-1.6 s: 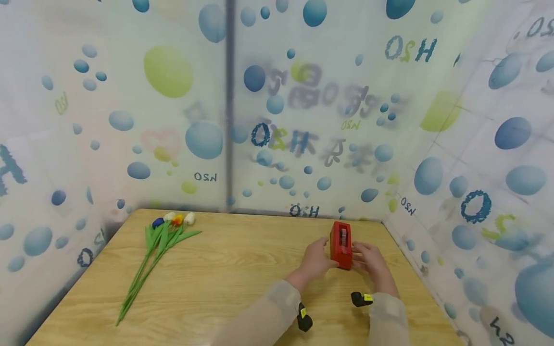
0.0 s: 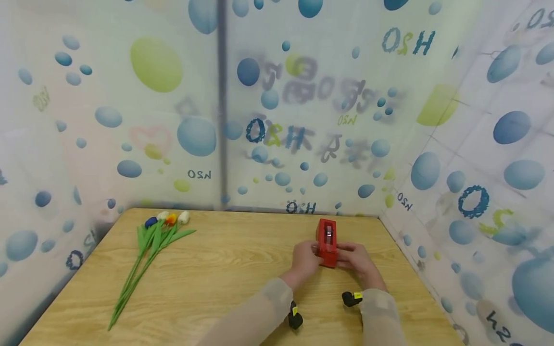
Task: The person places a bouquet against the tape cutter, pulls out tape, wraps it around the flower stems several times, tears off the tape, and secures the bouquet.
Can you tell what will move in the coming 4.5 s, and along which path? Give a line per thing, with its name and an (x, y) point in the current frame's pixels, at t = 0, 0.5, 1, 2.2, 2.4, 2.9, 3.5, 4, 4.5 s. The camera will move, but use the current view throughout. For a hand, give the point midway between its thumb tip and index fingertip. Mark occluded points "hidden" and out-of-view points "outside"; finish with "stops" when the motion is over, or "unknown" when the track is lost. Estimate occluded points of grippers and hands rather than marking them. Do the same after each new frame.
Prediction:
red tape dispenser: (327, 242) (312, 241) (293, 241) (257, 239) stops
left hand: (317, 253) (302, 253) (283, 253) (244, 253) (245, 253) (244, 250) (245, 250) (230, 252) (176, 241)
right hand: (330, 249) (315, 247) (296, 247) (259, 245) (259, 244) (258, 242) (258, 240) (265, 231) (240, 233)

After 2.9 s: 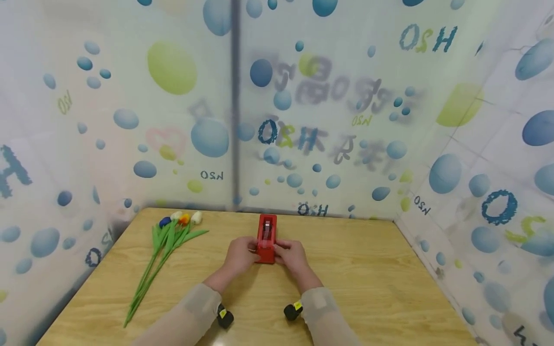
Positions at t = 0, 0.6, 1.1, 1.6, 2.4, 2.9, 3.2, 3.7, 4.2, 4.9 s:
bouquet of artificial tulips: (167, 250) (167, 250) (167, 250) (167, 250) (167, 249) (179, 250) (185, 250) (187, 249) (188, 252) (192, 265)
left hand: (255, 251) (256, 251) (242, 254) (189, 241) (154, 271) unknown
right hand: (269, 244) (270, 241) (276, 233) (252, 235) (198, 262) (193, 268) (183, 276) (183, 281) (197, 284) (211, 284)

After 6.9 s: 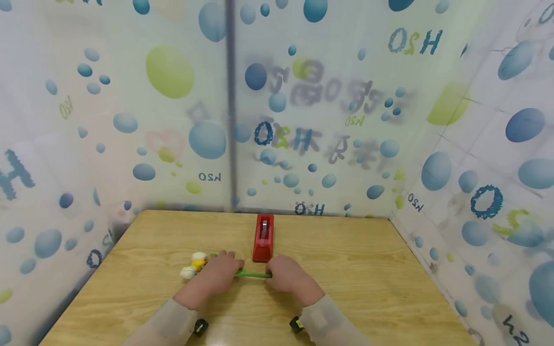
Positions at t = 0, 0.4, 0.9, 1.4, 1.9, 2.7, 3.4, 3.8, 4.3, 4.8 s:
left hand: (234, 277) (237, 280) (242, 241) (248, 236) (252, 239) stops
right hand: (263, 283) (264, 282) (266, 253) (263, 240) (259, 242) (258, 239) (260, 236) (259, 237) (260, 244) (260, 248)

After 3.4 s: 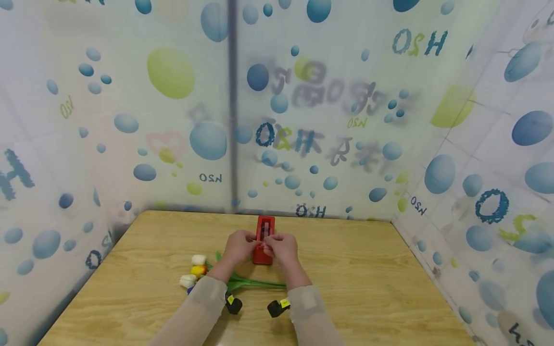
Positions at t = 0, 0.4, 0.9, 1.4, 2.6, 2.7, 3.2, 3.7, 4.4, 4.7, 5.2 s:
right hand: (261, 238) (260, 239) (261, 246) (260, 250) (260, 257) (261, 257) (257, 265) (258, 269) (254, 287) (257, 291) (260, 288)

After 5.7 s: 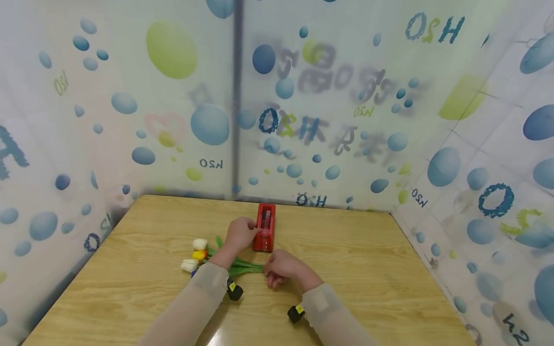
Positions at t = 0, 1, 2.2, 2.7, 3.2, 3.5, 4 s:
bouquet of artificial tulips: (240, 266) (240, 268) (220, 255) (217, 255) (216, 256) stops
left hand: (255, 228) (252, 232) (251, 272) (251, 271) (249, 269) (250, 269) (251, 263)

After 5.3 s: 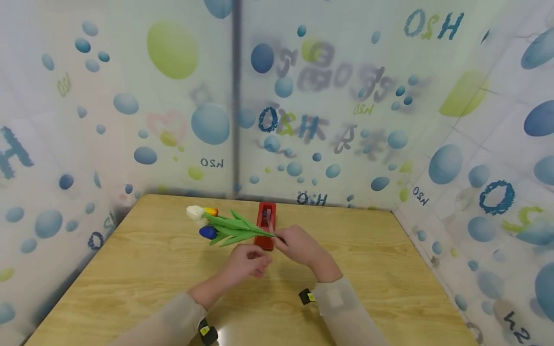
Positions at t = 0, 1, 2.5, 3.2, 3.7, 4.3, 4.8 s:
left hand: (266, 258) (258, 236) (249, 227) (252, 231) (253, 234) (248, 231) (250, 230)
right hand: (271, 245) (262, 246) (261, 240) (268, 247) (272, 250) (279, 239) (275, 241)

